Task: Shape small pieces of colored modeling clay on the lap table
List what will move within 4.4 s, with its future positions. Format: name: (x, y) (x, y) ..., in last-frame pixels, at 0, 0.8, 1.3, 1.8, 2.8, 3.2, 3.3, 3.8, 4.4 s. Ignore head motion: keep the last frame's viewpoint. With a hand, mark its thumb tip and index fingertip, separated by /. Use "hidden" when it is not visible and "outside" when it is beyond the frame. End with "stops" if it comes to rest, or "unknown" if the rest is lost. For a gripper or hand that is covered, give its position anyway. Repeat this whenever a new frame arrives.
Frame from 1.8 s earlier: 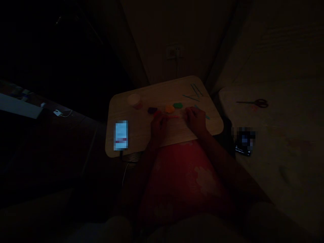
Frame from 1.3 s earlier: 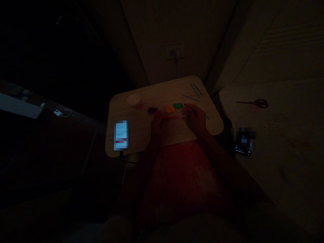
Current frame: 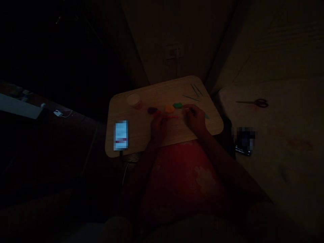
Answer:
right hand: (187, 108)/(183, 108) (184, 112)/(184, 113) (187, 109)/(184, 107) (186, 109)/(183, 111) (189, 108)/(185, 107) (190, 106)/(187, 104) (190, 106)/(187, 105) (188, 108)/(185, 110) (188, 106)/(189, 117)

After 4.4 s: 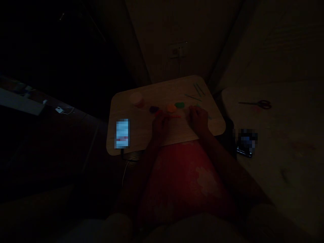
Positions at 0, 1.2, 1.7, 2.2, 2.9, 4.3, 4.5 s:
right hand: (190, 106)/(190, 117) (187, 109)/(187, 114) (193, 106)/(192, 113) (191, 108)/(192, 109) (190, 106)/(192, 117) (191, 107)/(186, 107) (188, 109)/(187, 112)

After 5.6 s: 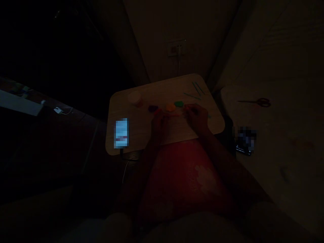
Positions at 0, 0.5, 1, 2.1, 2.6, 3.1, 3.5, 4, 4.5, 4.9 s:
left hand: (167, 116)/(170, 118) (167, 116)/(170, 118) (167, 116)/(170, 118) (167, 116)/(170, 118) (167, 116)/(170, 118) (167, 116)/(170, 118) (167, 116)/(170, 118) (165, 115)/(169, 116) (179, 114)/(178, 111) (179, 115)/(176, 115)
right hand: (186, 108)/(185, 108) (188, 107)/(191, 112) (187, 108)/(186, 108) (187, 107)/(187, 111) (192, 105)/(187, 104) (187, 107)/(188, 109) (191, 105)/(188, 108) (186, 109)/(183, 110) (187, 109)/(183, 108) (184, 110)/(183, 112)

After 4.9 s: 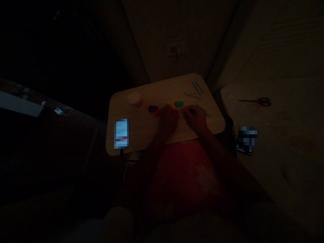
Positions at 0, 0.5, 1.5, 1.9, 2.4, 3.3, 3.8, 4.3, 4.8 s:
left hand: (179, 115)/(176, 115) (179, 117)/(178, 117) (179, 115)/(178, 115) (178, 115)/(178, 115) (178, 114)/(177, 115) (178, 115)/(177, 113) (174, 115)/(174, 112) (175, 113)/(172, 109) (177, 115)/(176, 110)
right hand: (184, 110)/(183, 111) (185, 109)/(182, 111) (182, 113)/(181, 113) (181, 113)/(178, 111) (179, 114)/(180, 113) (179, 115)/(179, 114) (182, 116)/(179, 113) (179, 116)/(175, 111) (177, 117)/(176, 117)

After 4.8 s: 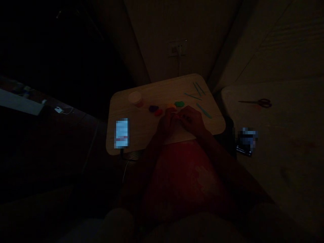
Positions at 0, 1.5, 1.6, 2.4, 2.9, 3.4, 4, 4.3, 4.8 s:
left hand: (177, 115)/(177, 111) (180, 117)/(180, 118) (179, 116)/(179, 117) (177, 116)/(179, 117) (177, 116)/(179, 118) (177, 115)/(179, 112) (179, 116)/(180, 115) (179, 117)/(180, 115) (179, 116)/(177, 117)
right hand: (178, 117)/(177, 117) (180, 116)/(180, 123) (179, 117)/(179, 122) (183, 114)/(180, 114) (184, 112)/(182, 118) (183, 113)/(179, 117) (180, 115)/(180, 118) (181, 115)/(179, 118) (177, 121)/(178, 118)

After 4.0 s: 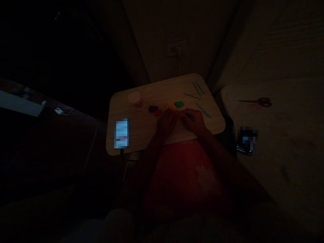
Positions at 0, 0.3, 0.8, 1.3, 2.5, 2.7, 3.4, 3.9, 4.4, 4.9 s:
right hand: (180, 115)/(180, 118) (181, 115)/(179, 118) (176, 121)/(177, 118) (180, 115)/(176, 117) (180, 116)/(177, 117) (178, 116)/(178, 117) (179, 116)/(179, 117) (182, 118)/(177, 119) stops

